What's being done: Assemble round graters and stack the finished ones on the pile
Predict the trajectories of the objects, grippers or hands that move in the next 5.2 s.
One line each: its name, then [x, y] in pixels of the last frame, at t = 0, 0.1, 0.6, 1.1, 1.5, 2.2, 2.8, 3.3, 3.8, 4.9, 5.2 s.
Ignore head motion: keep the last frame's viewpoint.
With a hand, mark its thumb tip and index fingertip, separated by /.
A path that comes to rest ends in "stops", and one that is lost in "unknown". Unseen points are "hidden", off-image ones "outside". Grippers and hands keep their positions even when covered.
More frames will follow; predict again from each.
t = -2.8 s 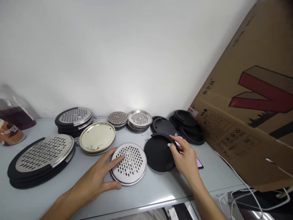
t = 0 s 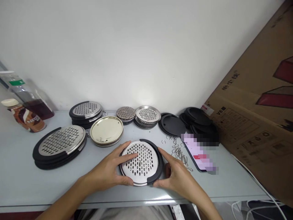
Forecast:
black round plastic base: [144, 163] [143, 162] [141, 162] [140, 162] [141, 163] [140, 162] [138, 163] stops
left hand: [132, 184]/[136, 155] [132, 184]/[136, 154] [133, 183]/[136, 151] [133, 183]/[135, 150] [129, 183]/[128, 142] [125, 166]/[132, 147] [123, 165]/[132, 153] [124, 164]/[133, 153] [123, 165]/[132, 154] [137, 147]/[141, 142] [134, 143]/[138, 141]

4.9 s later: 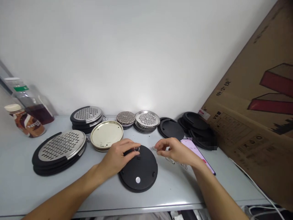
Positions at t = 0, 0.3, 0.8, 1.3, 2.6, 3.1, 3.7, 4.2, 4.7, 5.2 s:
small metal wire hook: hidden hidden [159, 159] [147, 139] [139, 154] [138, 151] [138, 151] [139, 149] stops
left hand: [138, 151]/[142, 146] [134, 148]/[139, 145] [136, 148]/[139, 144] [137, 151]/[138, 143] [138, 148]/[137, 150] [137, 144]/[137, 147] [136, 145]/[137, 149] [135, 147]/[139, 147] [137, 148]/[139, 145] [138, 148]/[140, 146]
right hand: [159, 153]/[156, 151] [174, 160]/[167, 156] [167, 164]/[160, 161] [150, 141]/[147, 141] [137, 156]/[133, 155] [136, 154]/[136, 153] [139, 150]/[137, 149] [139, 149]/[139, 149] [142, 147]/[140, 148] [141, 149]/[139, 149]

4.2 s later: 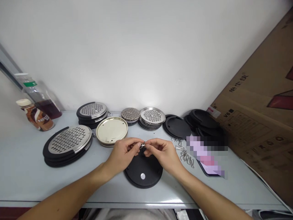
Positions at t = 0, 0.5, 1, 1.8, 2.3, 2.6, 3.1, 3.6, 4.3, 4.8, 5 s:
right hand: [145, 145]/[144, 145] [148, 144]/[146, 144] [147, 146]/[145, 145] [147, 145]/[146, 146] [148, 146]/[145, 143] [148, 145]/[145, 146] [143, 152]/[142, 149] [145, 150]/[144, 158] [144, 153]/[144, 157] [145, 151]/[142, 150] [145, 152]/[141, 154]

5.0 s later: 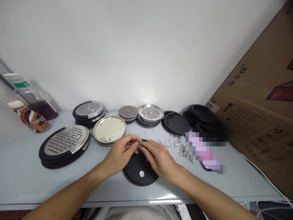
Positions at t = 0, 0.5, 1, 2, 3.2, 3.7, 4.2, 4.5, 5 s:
right hand: [142, 150]/[139, 152] [144, 149]/[146, 158] [145, 151]/[146, 157] [144, 154]/[145, 160] [143, 150]/[148, 162] [142, 150]/[143, 163] [143, 152]/[140, 147] stops

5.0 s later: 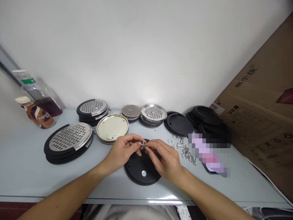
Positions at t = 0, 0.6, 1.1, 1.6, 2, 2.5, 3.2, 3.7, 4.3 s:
small metal ring: [141, 144] [142, 145] [138, 141] [141, 139] [143, 140] [145, 142] [145, 138] stops
small metal wire hook: [144, 146] [144, 146] [144, 143] [145, 140] [147, 142] [149, 146] [148, 138] hidden hidden
left hand: [142, 143]/[146, 143] [143, 144]/[146, 143] [138, 141]/[140, 139] [139, 139]/[143, 137] [144, 146]/[147, 146] [143, 143]/[145, 142] [143, 138]/[147, 136] [141, 139]/[144, 138] [140, 139]/[144, 138]
right hand: [149, 150]/[145, 146] [152, 151]/[146, 146] [153, 147]/[148, 145] [150, 143]/[148, 143] [147, 147]/[144, 136] [147, 145]/[147, 140] [150, 139]/[146, 138] [151, 141]/[145, 140] [151, 141]/[144, 140]

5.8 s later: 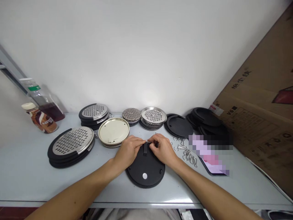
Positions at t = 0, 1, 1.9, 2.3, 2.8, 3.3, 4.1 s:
perforated steel grater disc: hidden [145, 150] [144, 150] [144, 149] [147, 151] [150, 151] [85, 118]
black round plastic base: [146, 164] [142, 150] [141, 154] [141, 153] [144, 156] [148, 156] [81, 122]
small metal ring: [146, 141] [156, 136] hidden hidden hidden hidden hidden
left hand: [142, 143]/[149, 144] [142, 166]/[154, 146] [136, 136]/[139, 133] [136, 135]/[137, 133] [138, 139]/[142, 139] [142, 145]/[147, 146] [71, 115]/[78, 113]
right hand: [153, 144]/[148, 143] [159, 134]/[157, 132] [155, 131]/[155, 140] [157, 130]/[155, 146] [156, 129]/[155, 141] [155, 131]/[154, 140] [154, 133]/[150, 142]

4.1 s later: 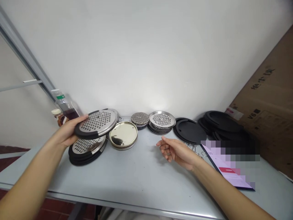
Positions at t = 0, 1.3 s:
perforated steel grater disc: [99, 122] [88, 136]
black round plastic base: [96, 125] [86, 140]
left hand: [88, 119]/[94, 117] [79, 131]/[76, 131]

